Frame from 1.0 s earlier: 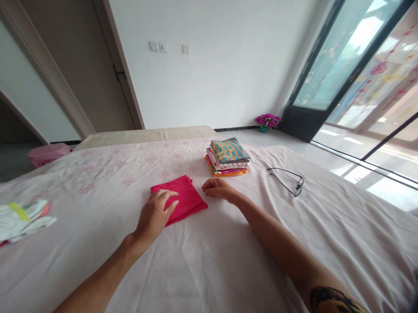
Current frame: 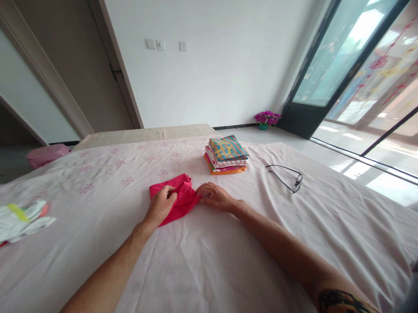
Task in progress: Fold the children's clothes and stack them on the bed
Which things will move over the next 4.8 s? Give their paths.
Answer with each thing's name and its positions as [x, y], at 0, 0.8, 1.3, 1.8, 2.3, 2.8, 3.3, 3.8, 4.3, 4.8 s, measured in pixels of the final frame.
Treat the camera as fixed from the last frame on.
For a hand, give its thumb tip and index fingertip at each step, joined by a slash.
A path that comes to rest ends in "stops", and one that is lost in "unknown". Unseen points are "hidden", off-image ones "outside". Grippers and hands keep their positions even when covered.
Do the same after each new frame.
bright pink garment: [178, 197] [173, 191] [169, 190] [169, 196] [174, 194] [174, 194] [174, 194] [173, 192] [210, 131] [226, 140]
left hand: [176, 193]/[177, 192] [189, 211]/[191, 203] [179, 210]/[178, 195] [172, 232]/[179, 212] [169, 238]/[177, 217] [168, 238]/[176, 217] [167, 237]/[176, 218] [159, 230]/[170, 216] [158, 226]/[167, 215] [160, 225]/[168, 214]
right hand: [201, 200]/[196, 199] [201, 188]/[198, 185] [177, 196]/[176, 182] [184, 195]/[182, 182] [183, 186]/[189, 182] [181, 184]/[191, 182] [182, 186]/[189, 185] [179, 177]/[180, 180] [214, 113]/[214, 118] [233, 129]/[232, 133]

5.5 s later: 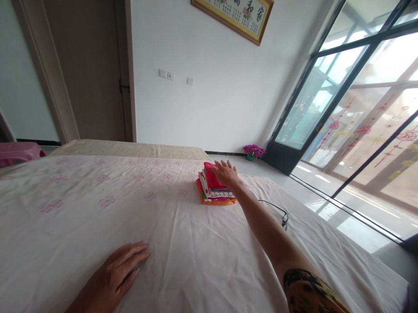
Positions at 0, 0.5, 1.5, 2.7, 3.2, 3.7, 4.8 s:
left hand: [139, 268]/[150, 256] [137, 269]/[151, 256] [137, 269]/[150, 255] [137, 269]/[151, 255] [138, 268]/[152, 256] [127, 263]/[144, 249] [47, 261]/[58, 228]
right hand: [214, 167]/[216, 163] [214, 172]/[213, 168] [223, 171]/[222, 166] [217, 184]/[210, 174] [208, 171]/[209, 168] [208, 169]/[211, 165] [189, 229]/[183, 217]

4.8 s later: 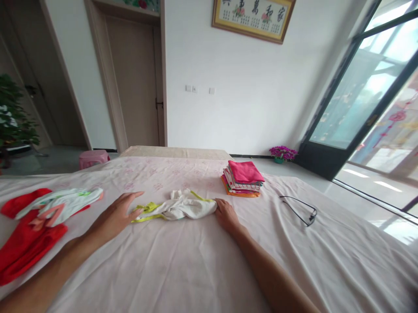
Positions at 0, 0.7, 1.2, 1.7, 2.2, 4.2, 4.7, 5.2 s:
white tank top with yellow-green trim: [180, 207] [180, 207] [180, 207] [180, 207] [180, 207] [170, 208] [179, 210] [198, 217]
left hand: [142, 207]/[143, 193] [118, 228]/[115, 218] [116, 226]/[111, 220] [114, 227]/[111, 221] [114, 227]/[111, 221] [129, 201]/[130, 197] [146, 206]/[145, 206] [183, 241]/[186, 240]
right hand: [218, 210]/[212, 201] [219, 211]/[212, 205] [218, 212]/[211, 205] [217, 210]/[209, 205] [216, 210]/[209, 205] [224, 198]/[223, 197] [205, 220]/[203, 208] [218, 196]/[216, 197]

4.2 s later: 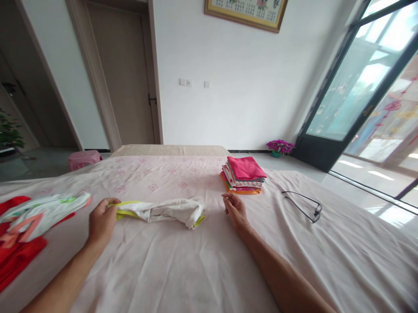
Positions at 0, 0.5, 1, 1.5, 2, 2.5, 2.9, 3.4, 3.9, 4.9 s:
white tank top with yellow-green trim: [167, 211] [176, 213] [197, 220] [199, 239] [176, 219] [158, 202] [169, 207] [161, 206] [156, 209] [161, 195]
left hand: [118, 207]/[120, 202] [138, 211]/[138, 211] [180, 252]/[184, 249] [187, 213]/[196, 207] [163, 183]/[163, 179] [124, 176]/[125, 175] [129, 209]/[133, 204] [123, 196]/[124, 194] [123, 170]/[126, 174] [97, 187]/[100, 182]
right hand: [225, 198]/[223, 197] [205, 223]/[202, 210] [218, 197]/[217, 198] [214, 207]/[213, 195] [215, 201]/[214, 194] [209, 209]/[202, 208] [222, 204]/[219, 199] [212, 196]/[211, 199] [217, 162]/[216, 162] [216, 182]/[213, 183]

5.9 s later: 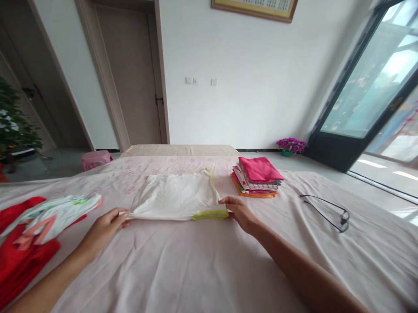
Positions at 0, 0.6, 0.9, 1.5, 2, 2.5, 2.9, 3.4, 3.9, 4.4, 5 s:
white tank top with yellow-green trim: [178, 197] [176, 209] [176, 212] [183, 210] [181, 211] [181, 211] [180, 211] [179, 215] [176, 218] [177, 214] [177, 211]
left hand: [131, 214]/[132, 215] [125, 236]/[125, 233] unknown
right hand: [225, 204]/[222, 202] [234, 219]/[224, 210] [233, 207]/[230, 206] [236, 202]/[234, 200] [229, 218]/[227, 214] [233, 218]/[227, 219] [210, 217]/[211, 202] [187, 198]/[189, 188] [198, 183]/[202, 175] [202, 186]/[208, 176] [215, 211]/[219, 198]

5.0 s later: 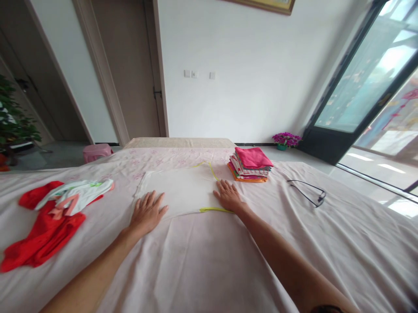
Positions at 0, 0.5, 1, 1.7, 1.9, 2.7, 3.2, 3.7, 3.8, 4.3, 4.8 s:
left hand: [165, 207]/[162, 194] [150, 216]/[149, 202] [150, 216]/[149, 203] [150, 215]/[150, 203] [150, 215]/[150, 203] [150, 215]/[150, 203] [150, 215]/[150, 203] [148, 220]/[148, 214] [143, 228]/[144, 222] [134, 219]/[137, 217] [144, 187]/[143, 188]
right hand: [214, 191]/[217, 182] [231, 190]/[234, 183] [235, 191]/[238, 192] [232, 195]/[233, 185] [228, 192]/[228, 184] [216, 197]/[212, 196] [211, 199]/[214, 186] [222, 201]/[218, 201] [225, 209]/[219, 206] [219, 200]/[216, 201] [211, 175]/[207, 175]

